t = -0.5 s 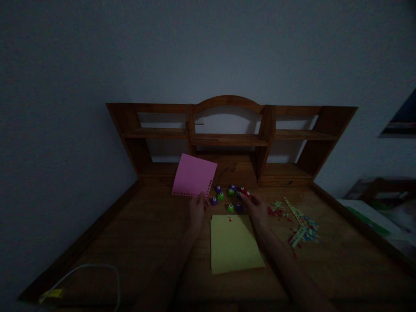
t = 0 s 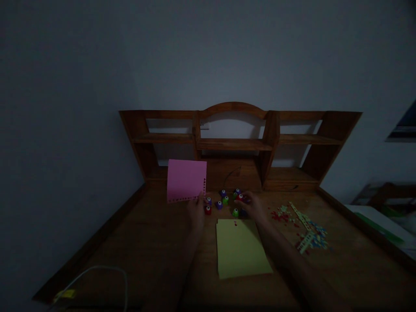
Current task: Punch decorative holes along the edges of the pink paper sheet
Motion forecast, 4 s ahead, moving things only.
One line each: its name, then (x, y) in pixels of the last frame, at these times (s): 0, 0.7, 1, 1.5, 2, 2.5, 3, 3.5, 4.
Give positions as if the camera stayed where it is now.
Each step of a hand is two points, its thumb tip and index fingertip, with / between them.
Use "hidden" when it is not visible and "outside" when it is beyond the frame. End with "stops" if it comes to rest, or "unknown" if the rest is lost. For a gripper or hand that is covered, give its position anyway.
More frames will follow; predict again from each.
pink paper sheet: (187, 180) (205, 186) (201, 182) (205, 183) (206, 182) (207, 187) (215, 187) (212, 184) (214, 184)
purple craft punch: (219, 205) (219, 205) (219, 205) (227, 202) (235, 199) (244, 195) (246, 200) (243, 204) (240, 203)
left hand: (203, 192)/(207, 200) (209, 193)/(216, 200) (212, 193)/(218, 199) (213, 194)/(219, 199) (216, 195)/(219, 200) (220, 199)/(220, 203) (223, 202)/(219, 197) (222, 200)/(222, 202) (221, 199)/(221, 202)
right hand: (237, 201)/(240, 197) (231, 206)/(231, 203) (231, 206)/(230, 202) (221, 205)/(217, 202) (220, 205)/(215, 202) (244, 196)/(242, 196) (245, 202)/(243, 196) (242, 205)/(241, 197) (243, 204)/(241, 202)

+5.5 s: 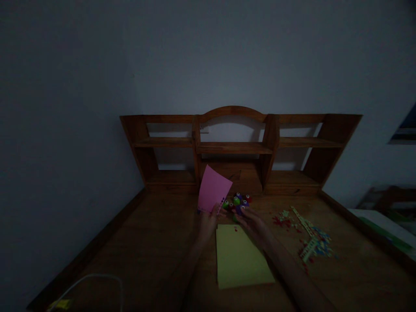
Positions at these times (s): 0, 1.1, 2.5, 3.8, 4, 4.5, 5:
pink paper sheet: hidden (222, 189) (228, 194) stops
right hand: (243, 211)/(242, 209) (235, 220)/(236, 209) (240, 214)/(238, 213) (239, 215)/(237, 214) stops

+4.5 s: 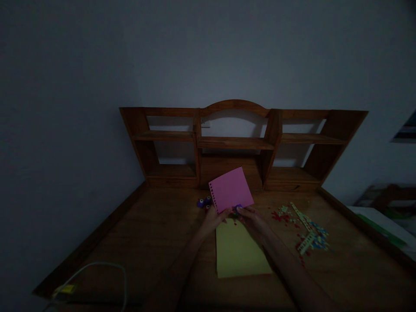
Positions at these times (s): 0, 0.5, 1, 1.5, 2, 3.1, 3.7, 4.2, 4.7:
left hand: (231, 209)/(230, 205) (231, 210)/(231, 205) (234, 210)/(233, 214) (234, 213)/(237, 206) (228, 204)/(229, 211) stops

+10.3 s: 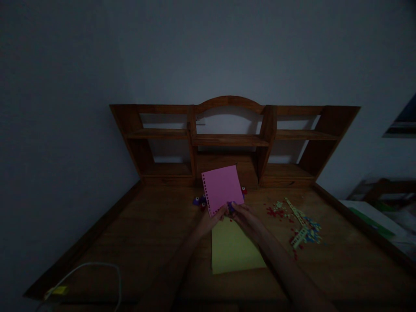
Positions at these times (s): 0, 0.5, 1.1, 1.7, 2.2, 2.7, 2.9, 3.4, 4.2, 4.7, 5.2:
pink paper sheet: (222, 188) (222, 188) (222, 188) (223, 189) (223, 190) (223, 191) (223, 190) (220, 185) (220, 185) (217, 184) (208, 180)
purple craft punch: (231, 206) (232, 207) (231, 207) (232, 207) (233, 207) (233, 209) (233, 208) (230, 207) (238, 203) (239, 202) (245, 200)
left hand: (226, 206)/(224, 211) (227, 206)/(225, 212) (228, 207)/(225, 212) (228, 208)/(227, 210) (231, 210)/(230, 209) (228, 206)/(227, 213) (227, 206)/(226, 212) (224, 202)/(222, 210) (223, 201)/(222, 210) (220, 200)/(219, 207) (209, 196)/(212, 206)
right hand: (233, 205)/(230, 208) (232, 205)/(230, 209) (232, 206)/(230, 210) (232, 206)/(230, 211) (233, 206)/(233, 212) (233, 205)/(234, 215) (233, 205)/(236, 217) (232, 206)/(229, 208) (242, 195)/(233, 206) (243, 195)/(233, 206) (250, 194)/(243, 199)

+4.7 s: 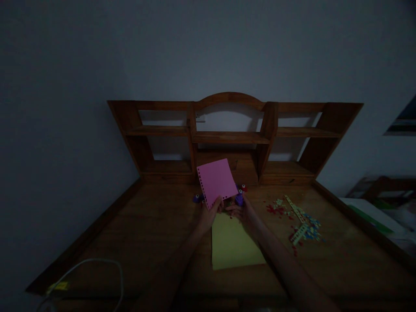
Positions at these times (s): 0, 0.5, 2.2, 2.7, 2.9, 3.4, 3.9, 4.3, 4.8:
pink paper sheet: (217, 182) (208, 177) (215, 179) (215, 179) (211, 177) stops
purple craft punch: (239, 199) (246, 197) (231, 257) (229, 255) (230, 258) (242, 257) (257, 205) (247, 194) (248, 195)
left hand: (220, 197)/(219, 204) (209, 193)/(213, 203) (210, 196)/(210, 198) (210, 194)/(211, 198) (210, 191)/(214, 202) (210, 190)/(212, 203) stops
right hand: (243, 193)/(233, 204) (250, 192)/(243, 197) (233, 254)/(228, 260) (231, 255)/(227, 255) (235, 256)/(229, 256) (244, 263)/(241, 255) (255, 205)/(256, 201) (245, 194)/(244, 190) (245, 195)/(244, 191)

